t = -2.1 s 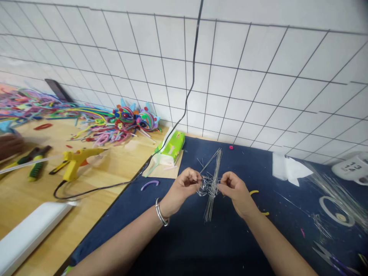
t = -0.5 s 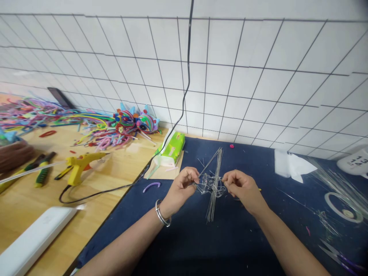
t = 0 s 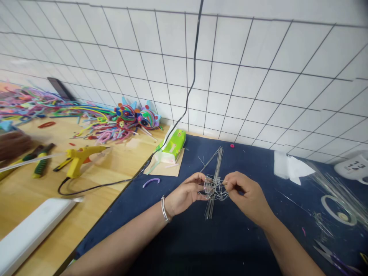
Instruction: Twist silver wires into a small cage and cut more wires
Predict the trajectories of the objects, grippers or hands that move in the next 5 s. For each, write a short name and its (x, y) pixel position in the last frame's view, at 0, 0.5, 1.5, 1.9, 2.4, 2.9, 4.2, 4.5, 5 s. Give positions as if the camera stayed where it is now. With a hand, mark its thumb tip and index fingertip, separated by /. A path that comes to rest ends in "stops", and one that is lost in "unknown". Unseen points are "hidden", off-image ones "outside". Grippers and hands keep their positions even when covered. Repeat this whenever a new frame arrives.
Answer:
left hand: (204, 188)/(206, 180) (207, 188)/(207, 182) (203, 187)/(201, 186) (206, 190)/(200, 187) (204, 182)/(202, 181) (204, 183)/(200, 182) (206, 183)/(203, 183) (206, 184)/(204, 184) (204, 180)/(204, 174)
right hand: (234, 190)/(230, 192) (234, 189)/(231, 193) (235, 186)/(231, 188) (228, 183)/(226, 177) (222, 187)/(221, 179) (218, 186)/(220, 187) (220, 183)/(220, 184) (219, 183)/(219, 183) (224, 178)/(223, 178)

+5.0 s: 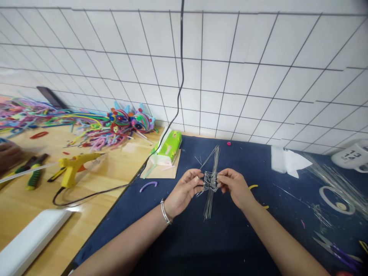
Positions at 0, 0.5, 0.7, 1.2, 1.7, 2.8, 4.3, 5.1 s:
small silver wire cage: (210, 182) (205, 176) (205, 173) (208, 180) (206, 175) (210, 174) (240, 145) (240, 145)
left hand: (199, 180)/(200, 174) (200, 181)/(198, 181) (198, 179)/(197, 177) (200, 181)/(201, 178) (197, 179)/(196, 178) (200, 181)/(200, 180) (196, 174)/(197, 174) (195, 175)/(195, 173)
right hand: (220, 177)/(219, 177) (229, 170)/(228, 173) (227, 174)/(225, 168) (220, 183)/(220, 179) (223, 181)/(225, 179) (229, 176)/(231, 174) (253, 164)/(251, 157) (248, 157)/(251, 147)

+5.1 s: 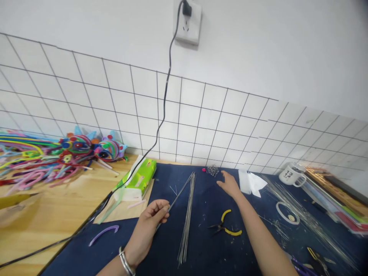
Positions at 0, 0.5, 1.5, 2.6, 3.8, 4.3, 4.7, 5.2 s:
small silver wire cage: (213, 170) (215, 170) (219, 175) (219, 175) (219, 173) (205, 177) (195, 194) (196, 199)
left hand: (169, 206)/(170, 204) (169, 207)/(169, 205) (166, 208)/(166, 206) (167, 210)/(164, 213) (164, 208)/(160, 211) (175, 204)/(177, 206) (188, 206)/(190, 193) (191, 207)/(190, 197)
right hand: (220, 181)/(222, 172) (214, 170)/(216, 164) (194, 214)/(189, 210) (178, 263)/(176, 262) (225, 173)/(224, 169) (212, 178)/(210, 178) (205, 197)/(202, 196) (203, 203)/(201, 201)

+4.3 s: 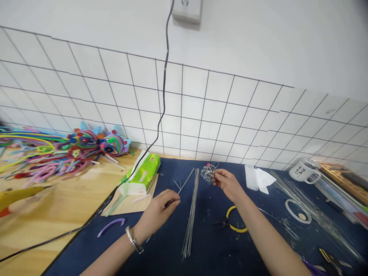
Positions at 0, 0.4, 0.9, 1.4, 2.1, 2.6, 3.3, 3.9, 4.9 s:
small silver wire cage: (209, 173) (198, 193) (198, 197) (194, 199) (196, 203) (199, 204) (200, 203) (195, 207) (194, 209)
left hand: (178, 201)/(180, 202) (190, 205)/(192, 191) (194, 205)/(193, 194) (188, 208)/(183, 208) (188, 210)/(184, 210) (188, 208)/(183, 209) (183, 198)/(190, 199) (188, 205)/(193, 205) (186, 209)/(185, 205)
right hand: (217, 175)/(214, 174) (208, 195)/(206, 193) (206, 201)/(204, 199) (205, 206)/(203, 204) (205, 209)/(202, 202) (208, 207)/(208, 208) (211, 203)/(211, 205) (207, 207)/(207, 208) (209, 210)/(209, 211)

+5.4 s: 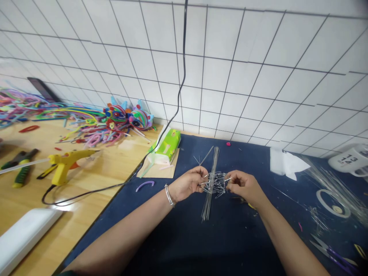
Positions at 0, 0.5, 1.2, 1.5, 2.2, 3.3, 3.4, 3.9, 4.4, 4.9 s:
left hand: (204, 182)/(208, 175) (204, 181)/(206, 177) (204, 180)/(206, 175) (207, 178)/(209, 176) (209, 180)/(209, 176) (210, 181)/(211, 174) (210, 180)/(212, 175) (210, 181)/(212, 176) (210, 182)/(210, 176) (213, 187)/(218, 185)

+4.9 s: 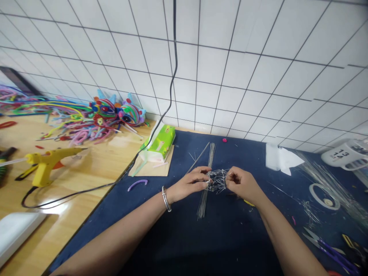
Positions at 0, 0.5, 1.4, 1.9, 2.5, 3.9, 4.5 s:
small silver wire cage: (218, 181) (217, 183) (215, 181) (217, 182) (217, 181) (212, 178) (209, 172)
left hand: (208, 185)/(214, 182) (210, 201)/(219, 182) (213, 194)/(216, 184) (208, 194)/(208, 186) (201, 180)/(206, 165) (201, 176)/(201, 176) (201, 172)/(200, 175)
right hand: (230, 183)/(230, 182) (229, 184)/(230, 184) (228, 184)/(229, 183) (231, 183)/(231, 183) (232, 183)/(233, 182) (226, 182)/(227, 182) (221, 179)/(218, 176)

